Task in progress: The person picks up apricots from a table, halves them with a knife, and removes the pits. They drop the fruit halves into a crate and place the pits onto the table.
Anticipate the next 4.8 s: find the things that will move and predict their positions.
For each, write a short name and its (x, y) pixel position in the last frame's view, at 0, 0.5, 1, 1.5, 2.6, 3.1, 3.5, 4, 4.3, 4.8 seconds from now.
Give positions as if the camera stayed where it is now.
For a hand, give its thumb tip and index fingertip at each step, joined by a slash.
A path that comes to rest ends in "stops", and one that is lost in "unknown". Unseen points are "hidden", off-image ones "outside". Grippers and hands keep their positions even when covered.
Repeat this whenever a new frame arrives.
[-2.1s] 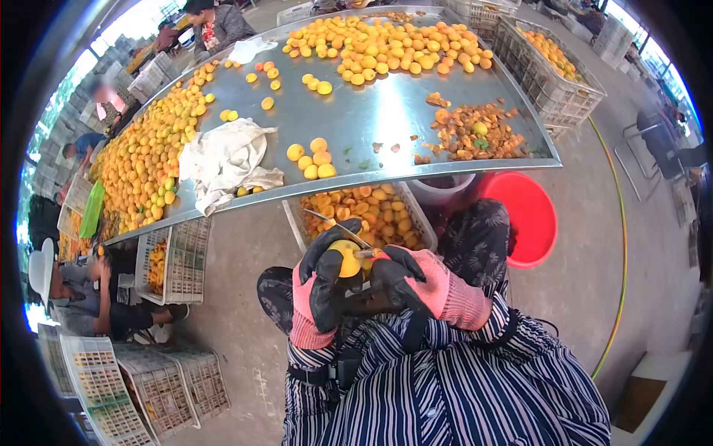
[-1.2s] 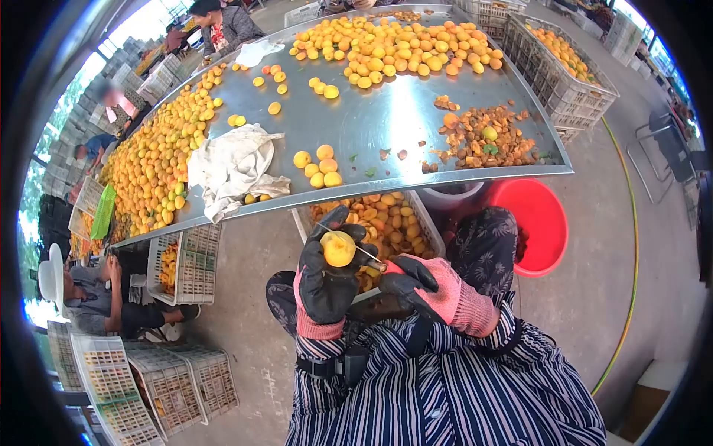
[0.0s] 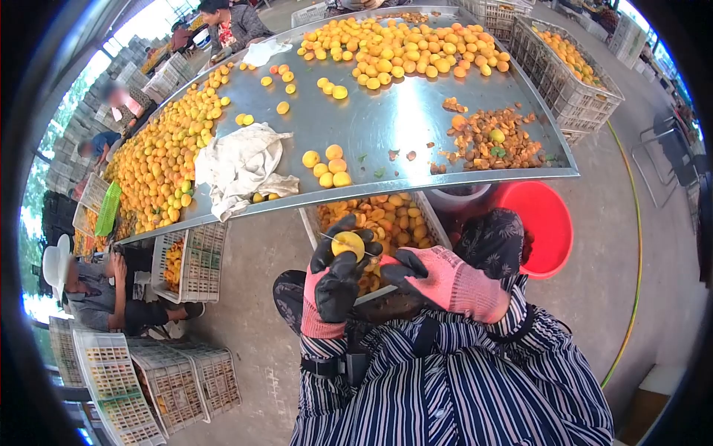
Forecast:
red-handled knife with curved blade: (381, 259) (375, 265) (369, 265) (363, 272) (373, 191) (388, 211) (406, 215) (434, 204) (422, 251) (441, 263)
yellow apricot: (348, 246) (337, 243) (326, 240) (331, 252) (364, 248) (365, 253) (365, 257) (358, 255) (348, 256) (354, 249)
left hand: (353, 254)/(354, 225) (323, 249)/(335, 214) (311, 252)/(322, 219) (315, 250)/(343, 231) (353, 233)/(356, 215) (414, 271)/(405, 251) (376, 256)/(364, 232) (341, 232)/(366, 231) (329, 232)/(362, 232) (349, 240)/(355, 222)
right hand: (399, 281)/(390, 266) (392, 288)/(386, 268) (389, 285)/(384, 264) (381, 291)/(372, 267) (372, 226)/(379, 202) (397, 251)/(379, 231) (401, 262)/(404, 226) (405, 206)/(395, 204) (384, 257)/(374, 242) (400, 280)/(384, 262)

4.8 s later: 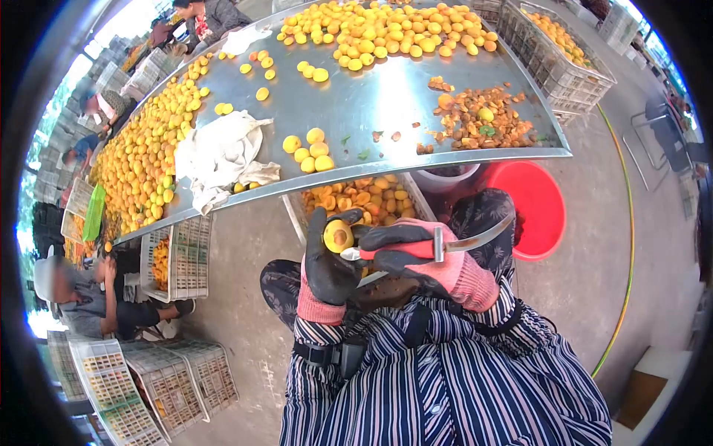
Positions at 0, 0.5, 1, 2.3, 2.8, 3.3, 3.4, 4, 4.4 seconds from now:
red-handled knife with curved blade: (432, 248) (443, 237) (435, 241) (452, 168) (449, 157) (458, 153) (459, 151) (473, 135) (411, 197)
yellow apricot: (339, 235) (343, 240) (346, 257) (410, 144) (403, 133) hidden hidden hidden hidden
orange apricot: (315, 136) (315, 136) (315, 136) (315, 136) (315, 136) (315, 136) (315, 136) (326, 123) (334, 201)
left hand: (333, 226)/(338, 207) (309, 223)/(348, 213) (362, 253)/(349, 223) (420, 132)/(409, 127) (397, 108)/(410, 125) (355, 192)/(341, 182) (327, 148)/(309, 140) (314, 117)/(325, 111) (301, 200)/(326, 175)
right hand: (388, 268)/(371, 249) (397, 253)/(379, 237) (401, 268)/(379, 240) (435, 163)/(425, 139) (431, 159)/(426, 124) (438, 146)/(432, 123) (435, 148)/(429, 124) (441, 133)/(431, 125) (415, 217)/(414, 193)

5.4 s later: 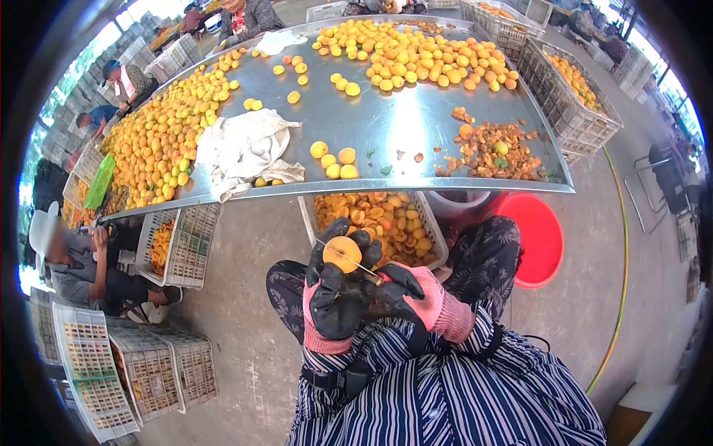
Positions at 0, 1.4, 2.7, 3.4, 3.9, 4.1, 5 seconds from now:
red-handled knife with curved blade: (380, 279) (370, 267) (411, 192) (395, 214) (406, 207) (425, 192) (443, 259)
orange apricot: (342, 254) (345, 247) (363, 230) (375, 234) (384, 237) (389, 238) (345, 256)
left hand: (331, 264)/(339, 227) (332, 248)/(357, 228) (341, 223)/(364, 213) (404, 259)/(392, 236) (408, 245)/(399, 228) (380, 221)/(384, 208) (346, 242)/(344, 225)
right hand: (394, 297)/(377, 276) (380, 285)/(373, 268) (410, 218)/(413, 192) (386, 241)/(374, 229) (393, 228)/(390, 210) (422, 197)/(413, 192) (402, 271)/(388, 253)

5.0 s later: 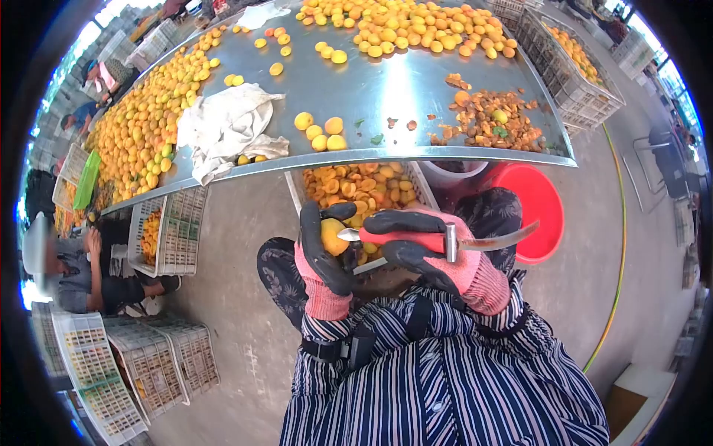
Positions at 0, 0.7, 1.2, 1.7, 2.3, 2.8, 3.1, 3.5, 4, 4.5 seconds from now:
red-handled knife with curved blade: (443, 242) (439, 252) (378, 297) (373, 305) (382, 271) (405, 258) (397, 259) (393, 279) (421, 258) (407, 268)
orange apricot: (333, 236) (331, 241) (348, 227) (336, 230) (358, 232) (352, 251) (344, 229) (346, 233) (349, 251) (341, 227)
left hand: (332, 222)/(330, 203) (325, 225)/(328, 212) (354, 223)/(343, 201) (332, 225)/(324, 202) (349, 225)/(347, 208) (361, 249)/(365, 226) (350, 225)/(360, 210) (334, 221)/(351, 208) (345, 231)/(362, 219) (318, 223)/(345, 203)
right hand: (396, 256)/(379, 235) (388, 258)/(372, 239) (372, 297)/(351, 252) (372, 309)/(351, 266) (362, 272)/(353, 241) (372, 265)/(370, 245) (372, 263)/(364, 237) (372, 285)/(358, 248) (379, 261)/(370, 235) (380, 273)/(365, 235)

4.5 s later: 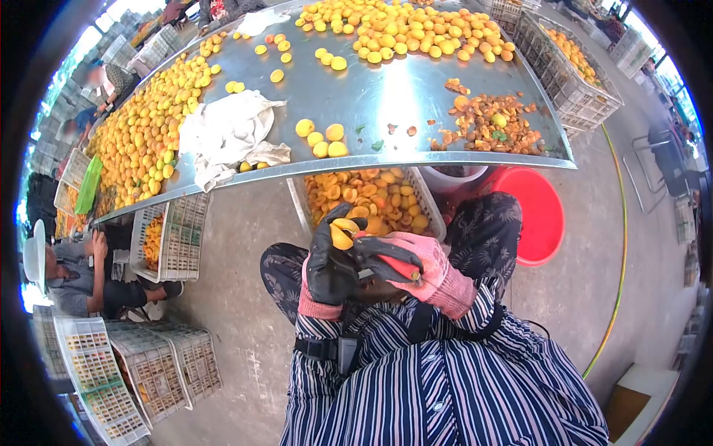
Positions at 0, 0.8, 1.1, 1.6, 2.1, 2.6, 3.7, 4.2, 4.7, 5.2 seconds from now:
red-handled knife with curved blade: (409, 272) (405, 260) (416, 223) (399, 199) (401, 209) (412, 244) (409, 236) (407, 239) (411, 238) (411, 248)
orange apricot: (343, 233) (354, 226) (363, 206) (337, 219) (331, 220) (334, 237) (324, 240) (324, 249) (333, 251) (337, 251)
left hand: (321, 229)/(347, 209) (353, 218)/(359, 205) (364, 209)/(373, 191) (328, 210)/(339, 201) (329, 220)/(333, 200) (341, 243)/(337, 212) (320, 239)/(321, 214) (331, 237)/(332, 220) (343, 236)/(340, 222) (342, 232)/(348, 226)
right hand: (381, 278)/(367, 241) (377, 269)/(370, 236) (381, 231)/(378, 210) (372, 202)/(365, 193) (374, 209)/(371, 197) (374, 254)/(361, 226) (372, 244)/(359, 230) (368, 245)/(358, 234) (370, 252)/(357, 231) (380, 254)/(373, 238)

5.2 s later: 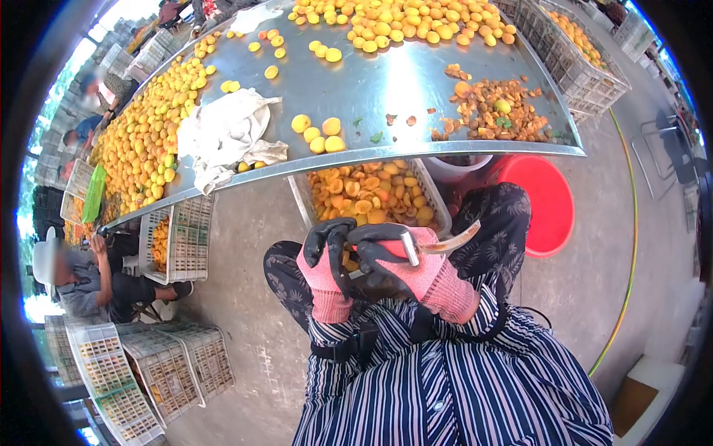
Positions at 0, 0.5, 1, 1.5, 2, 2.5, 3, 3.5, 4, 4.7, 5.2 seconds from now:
red-handled knife with curved blade: (408, 249) (414, 219) (430, 219) (438, 208) (416, 229) (452, 183) (405, 229) (447, 201) (451, 220) (434, 236) (426, 232)
orange apricot: (333, 252) (337, 252) (349, 252) (374, 250) (381, 198) (386, 208) (380, 205) (363, 206) (349, 207) (360, 235) (358, 231)
left hand: (338, 233)/(344, 225) (341, 236)/(339, 216) (363, 247)/(355, 223) (395, 247)/(396, 222) (385, 184)/(385, 181) (403, 205)/(401, 188) (378, 192)/(383, 194) (370, 206)/(378, 180) (332, 183)/(364, 187) (357, 221)/(367, 206) (359, 217)/(358, 198)
right hand: (375, 256)/(368, 239) (381, 242)/(363, 229) (390, 265)/(374, 236) (412, 236)/(393, 238) (399, 226)/(389, 198) (428, 187)/(409, 183) (399, 229)/(388, 203) (417, 204)/(408, 187) (421, 221)/(415, 193) (398, 239)/(391, 213) (389, 241)/(382, 223)

